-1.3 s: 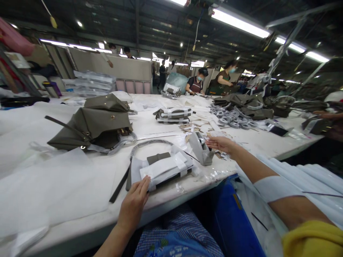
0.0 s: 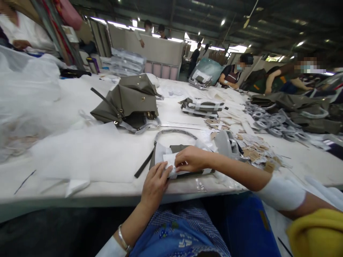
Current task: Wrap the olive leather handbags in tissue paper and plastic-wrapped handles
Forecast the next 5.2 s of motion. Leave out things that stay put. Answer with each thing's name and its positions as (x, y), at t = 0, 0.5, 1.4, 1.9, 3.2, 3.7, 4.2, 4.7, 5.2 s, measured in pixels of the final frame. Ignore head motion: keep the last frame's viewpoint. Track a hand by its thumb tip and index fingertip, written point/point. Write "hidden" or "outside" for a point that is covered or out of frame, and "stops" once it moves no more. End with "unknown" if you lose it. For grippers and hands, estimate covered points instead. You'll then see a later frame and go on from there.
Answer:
olive handbag wrapped in tissue paper: (180, 158) (180, 162) (182, 160) (177, 160) hidden (169, 147) stops
right hand: (177, 171)/(178, 170) (170, 168)/(173, 161) (170, 150)/(167, 141) (166, 153)/(166, 149) (261, 149)/(263, 150) (270, 153)/(268, 156) (295, 128)/(294, 129) (302, 127)/(298, 126) (302, 137)/(293, 128)

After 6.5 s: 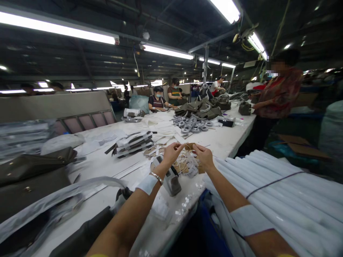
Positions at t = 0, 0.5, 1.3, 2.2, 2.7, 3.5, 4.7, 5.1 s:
brown hang tag with string: (189, 146) (190, 147) (190, 150) (194, 150) (192, 147) (196, 144) (164, 164) (130, 178)
left hand: (184, 145)/(181, 147) (184, 145)/(184, 148) (189, 146)/(187, 149) (181, 142)/(180, 144) (190, 151)/(187, 153) (188, 156)/(187, 155) (143, 164)/(144, 168) (78, 175)/(95, 167)
right hand: (193, 145)/(191, 144) (194, 148)/(192, 146) (193, 152)/(192, 150) (198, 148)/(196, 147) (197, 144)/(198, 144) (201, 142)/(202, 143) (166, 155)/(166, 150) (142, 167)/(145, 162)

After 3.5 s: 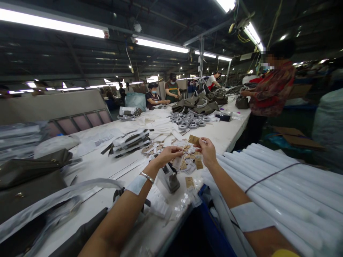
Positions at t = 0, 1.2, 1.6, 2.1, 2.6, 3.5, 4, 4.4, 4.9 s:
olive handbag wrapped in tissue paper: (83, 236) (83, 236) (83, 236) (83, 236) (83, 236) (83, 236) (83, 236) (83, 236) (83, 252)
brown hang tag with string: (194, 141) (160, 163) (124, 179) (109, 185) (128, 194) (110, 237) outside outside outside
left hand: (186, 153)/(185, 152) (137, 165)/(139, 168) (64, 181)/(84, 171) (66, 216)/(88, 195) (93, 226)/(102, 219) (89, 237)/(93, 236) outside outside outside
right hand: (199, 138)/(200, 139) (162, 154)/(162, 148) (137, 167)/(140, 162) (124, 179)/(129, 173) (140, 191)/(143, 186) (106, 247)/(102, 214) (80, 256)/(81, 247) outside outside

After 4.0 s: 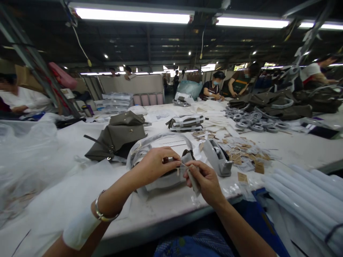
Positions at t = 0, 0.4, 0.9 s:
brown hang tag with string: (193, 181) (167, 170) (149, 161)
left hand: (181, 162)/(181, 164) (137, 147)/(141, 143) (136, 155)/(143, 147)
right hand: (188, 167)/(183, 164) (159, 159)/(159, 162) (141, 153)/(141, 159)

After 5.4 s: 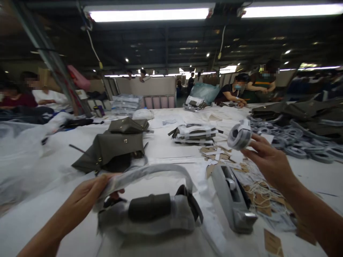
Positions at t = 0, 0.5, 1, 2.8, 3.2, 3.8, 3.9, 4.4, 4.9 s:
olive handbag wrapped in tissue paper: (147, 213) outside outside (145, 183) (141, 198) (130, 248) (127, 252) (124, 253) (123, 255)
coiled plastic-wrapped strap: (240, 136) (147, 221) (126, 209) (141, 170) (139, 174) (132, 188) (129, 188) (131, 187) (144, 183)
small cardboard strip: hidden hidden hidden (209, 151) (204, 147) (153, 185) (152, 185) (149, 191) (143, 207)
left hand: (109, 177)/(116, 194) (109, 175)/(111, 183) (112, 212)/(124, 196) (122, 166)/(129, 158) unknown
right hand: (240, 158)/(236, 151) (147, 245)/(143, 233) (126, 229)/(120, 217) (211, 152)/(213, 149) (208, 149)/(206, 150) (162, 193)/(159, 191) (161, 193)/(157, 192) (154, 200)/(153, 195) (143, 201)/(139, 198)

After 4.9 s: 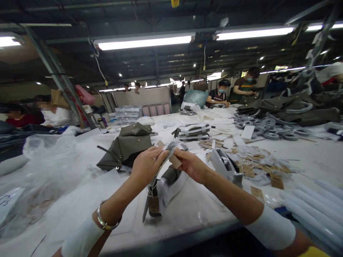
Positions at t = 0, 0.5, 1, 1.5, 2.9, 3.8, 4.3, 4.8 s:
olive handbag wrapped in tissue paper: (166, 183) (167, 182) (165, 183) (170, 183) (172, 178) (172, 177) (172, 177) (169, 180)
coiled plastic-wrapped strap: (170, 148) (171, 151) (171, 152) (178, 150) (169, 148) (168, 149) (177, 151) (174, 155)
small cardboard strip: (173, 158) (172, 154) (171, 156) (174, 156) (165, 153) (165, 151) (174, 155) (172, 159)
left hand: (168, 152)/(168, 156) (169, 150)/(166, 145) (169, 151)/(171, 147) (172, 156)/(174, 149) (169, 154)/(166, 148) (167, 152)/(164, 147) (174, 160)/(170, 151) (173, 164)/(169, 155)
right hand: (174, 151)/(170, 155) (173, 150)/(170, 153) (176, 157)/(172, 158) (175, 155)/(174, 156) (206, 155)/(204, 153) (238, 182)/(241, 186) (188, 163)/(186, 167) (177, 162)/(179, 169)

